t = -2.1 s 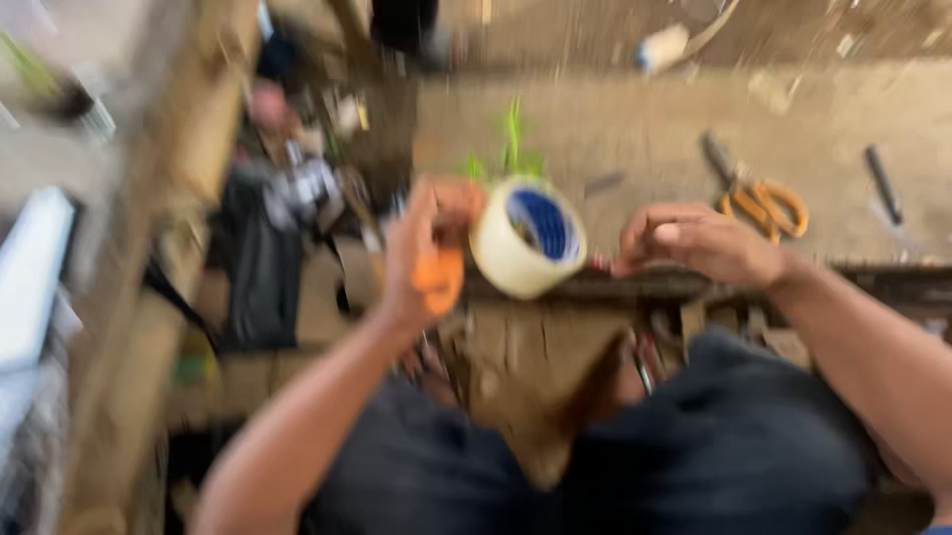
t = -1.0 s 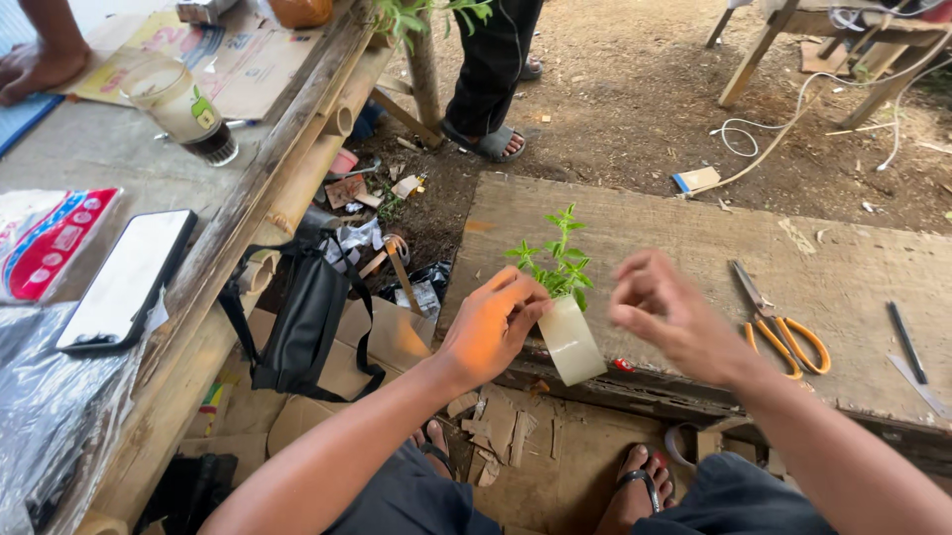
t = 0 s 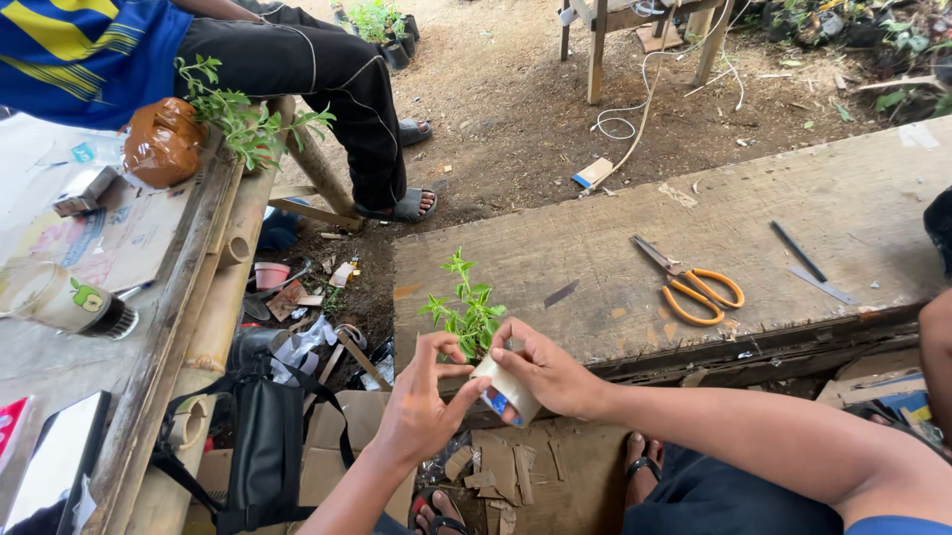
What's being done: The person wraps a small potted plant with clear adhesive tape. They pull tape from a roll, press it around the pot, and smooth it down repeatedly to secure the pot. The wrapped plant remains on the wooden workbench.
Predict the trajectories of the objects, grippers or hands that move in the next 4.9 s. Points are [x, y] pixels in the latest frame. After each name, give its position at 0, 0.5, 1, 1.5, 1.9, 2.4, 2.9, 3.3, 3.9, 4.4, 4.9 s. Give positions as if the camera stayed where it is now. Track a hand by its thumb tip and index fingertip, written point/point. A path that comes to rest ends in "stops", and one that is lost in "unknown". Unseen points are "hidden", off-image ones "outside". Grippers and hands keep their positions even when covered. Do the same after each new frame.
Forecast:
roll of clear tape with blue core: [506, 389] [509, 402] [498, 400] [515, 424] [537, 411] [554, 419] [482, 450] [488, 443] [495, 438] stops
left hand: [483, 379]/[459, 351] [484, 380]/[473, 380] [470, 357]/[463, 368] [443, 380]/[441, 396] [459, 348]/[461, 361] [462, 361]/[461, 369] [451, 410]/[434, 416] [461, 404]/[447, 405] [470, 415]/[455, 413] stops
right hand: [492, 352]/[493, 355] [489, 373]/[486, 372] [501, 401]/[501, 370] [513, 420]/[521, 431] [520, 384]/[521, 399] [524, 395]/[523, 372] [523, 435]/[499, 412] [519, 462]/[508, 448] [523, 463]/[514, 453] [527, 469]/[513, 454] [529, 468]/[513, 451]

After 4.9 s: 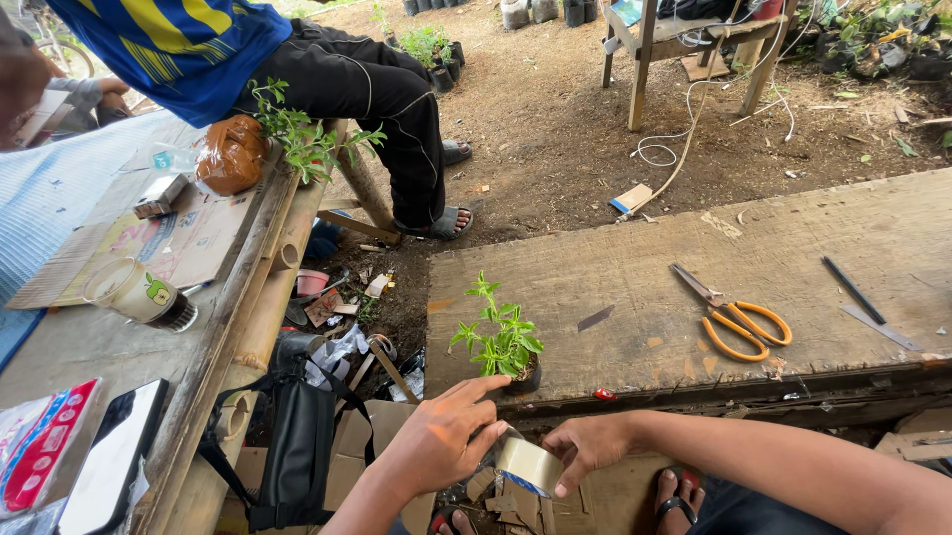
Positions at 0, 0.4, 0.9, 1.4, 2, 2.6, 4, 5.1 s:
roll of clear tape with blue core: [528, 467] [527, 467] [570, 441] [603, 417] [534, 445] [557, 424] [559, 422] [557, 434]
left hand: [502, 429]/[485, 429] [501, 429]/[486, 427] [495, 384]/[480, 403] [508, 380]/[510, 397] [477, 366]/[472, 379] [516, 329]/[518, 342] [499, 341]/[506, 344] [506, 336]/[514, 352]
right hand: [560, 495]/[543, 475] [559, 494]/[544, 476] [561, 450]/[559, 456] [586, 402]/[587, 412] [540, 417]/[528, 428] [572, 394]/[552, 413] [553, 408]/[550, 414] [539, 423]/[516, 419]

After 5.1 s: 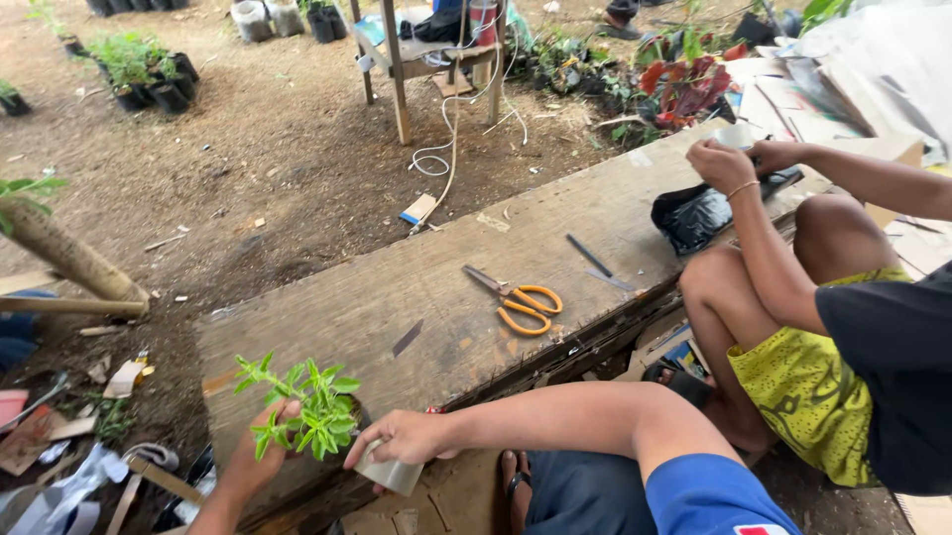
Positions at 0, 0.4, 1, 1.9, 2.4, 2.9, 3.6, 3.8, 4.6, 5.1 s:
small green plant in black pot: [308, 412] [315, 415] [313, 407] [310, 402] [308, 417] [316, 407] [321, 396] [325, 393] [333, 393] [333, 393]
small dark cutter blade: [406, 337] [406, 337] [406, 337] [406, 337] [406, 337] [406, 337] [406, 337] [406, 337] [406, 337] [380, 424]
left hand: [304, 387]/[320, 401] [322, 385]/[330, 395] [316, 430]/[319, 419] [372, 417]/[304, 397] [375, 427]/[302, 400] [387, 416]/[339, 394] [380, 404]/[347, 389] [360, 425]/[298, 423] [403, 463]/[370, 443] [401, 455]/[379, 443]
right hand: [367, 466]/[341, 472] [364, 473]/[336, 476] [347, 457]/[333, 469] [365, 471]/[359, 468] [369, 482]/[365, 481] [373, 477]/[373, 479] [378, 455]/[376, 466] [405, 469]/[390, 456] [433, 362]/[414, 348] [403, 407]/[392, 405]

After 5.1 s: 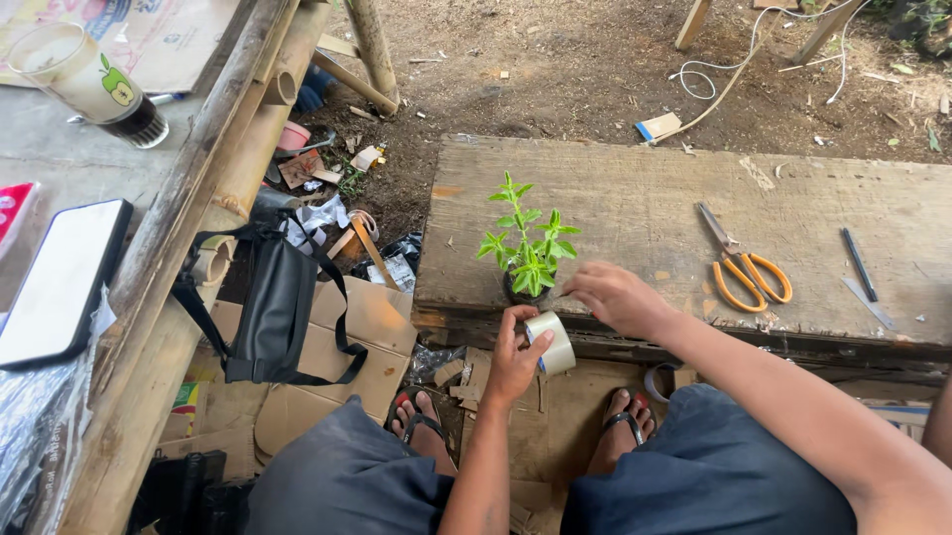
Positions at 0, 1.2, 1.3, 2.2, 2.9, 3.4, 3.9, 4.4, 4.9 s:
roll of clear tape with blue core: [549, 343] [547, 377] [553, 402] [517, 363] [558, 349] [573, 327] [577, 325] [572, 330] [580, 295]
small dark cutter blade: [556, 299] hidden hidden [592, 280] stops
left hand: [550, 335]/[536, 314] [563, 377]/[550, 344] [568, 405]/[565, 376] [533, 359]/[492, 293] [456, 309]/[448, 301] [486, 276]/[478, 267] [507, 282]/[486, 268] [491, 289]/[475, 276] [490, 298]/[483, 278]
right hand: [578, 298]/[569, 291] [522, 318]/[521, 259] [525, 323]/[515, 263] [538, 298]/[556, 266] [543, 328]/[553, 338] [571, 290]/[568, 308] [571, 302]/[578, 319] [560, 323]/[572, 336] [577, 275]/[565, 283]

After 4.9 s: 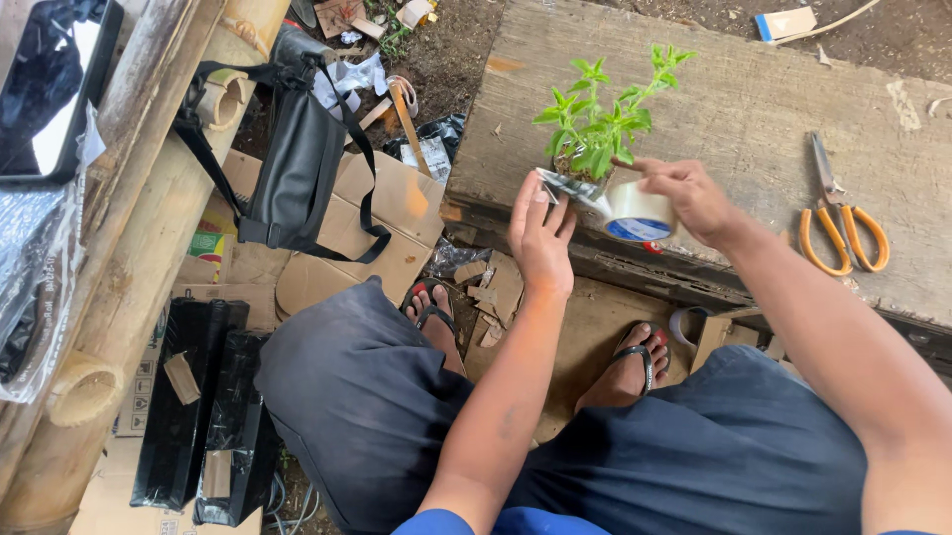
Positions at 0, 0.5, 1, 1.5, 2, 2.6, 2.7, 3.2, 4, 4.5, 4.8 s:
roll of clear tape with blue core: [640, 213] [593, 250] [617, 228] [624, 214] [616, 218] [618, 208] [617, 209] [622, 205] [602, 210] [581, 218] [578, 221]
small green plant in black pot: [597, 128] [597, 128] [597, 128] [597, 128] [597, 128] [597, 128] [597, 128] [597, 128] [595, 137] [573, 135] [583, 129]
left hand: [538, 198]/[534, 173] [508, 169]/[499, 152] [537, 164]/[520, 153] [529, 165]/[521, 159] [531, 159]/[514, 153] [524, 163]/[503, 160] [525, 164]/[505, 162] [521, 164]/[515, 161] [581, 184]/[542, 143] [567, 183]/[520, 125] [591, 174]/[561, 141]
right hand: [642, 188]/[626, 196] [594, 208]/[584, 223] [612, 183]/[632, 199] [623, 167]/[642, 188] [610, 175]/[608, 191] [607, 186]/[616, 202] [603, 189]/[617, 202] [582, 203]/[622, 188] [582, 200]/[597, 196] [577, 205]/[589, 215] [577, 209]/[581, 214]

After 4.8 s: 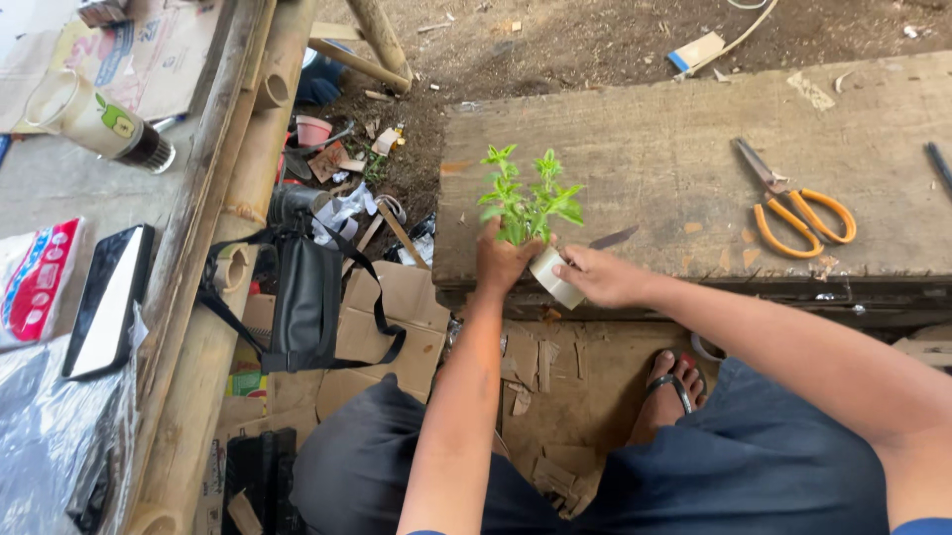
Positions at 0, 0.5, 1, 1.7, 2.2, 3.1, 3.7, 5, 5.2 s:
roll of clear tape with blue core: [558, 278] [585, 285] [586, 285] [589, 292] [595, 291] [585, 309] [540, 337] [560, 324] [554, 323]
small green plant in black pot: [525, 205] [533, 202] [544, 205] [544, 205] [544, 205] [552, 215] [543, 219] [543, 209] [545, 222]
small dark cutter blade: [613, 238] [613, 238] [609, 242] [604, 247] [549, 263] hidden hidden hidden hidden
left hand: [553, 235]/[522, 214] [554, 230]/[517, 194] [588, 291]/[563, 258] [591, 289]/[552, 252] [597, 290]/[557, 253] [585, 305]/[581, 280] [552, 341]/[505, 268] [577, 324]/[514, 248] [563, 320]/[516, 252]
right hand: [551, 268]/[559, 270] [567, 260]/[582, 274] [612, 233]/[609, 233] [632, 248]/[628, 237] [601, 257]/[574, 256] [543, 277]/[530, 228] [545, 271]/[545, 212] [540, 241]/[538, 236] [561, 266]/[550, 254]

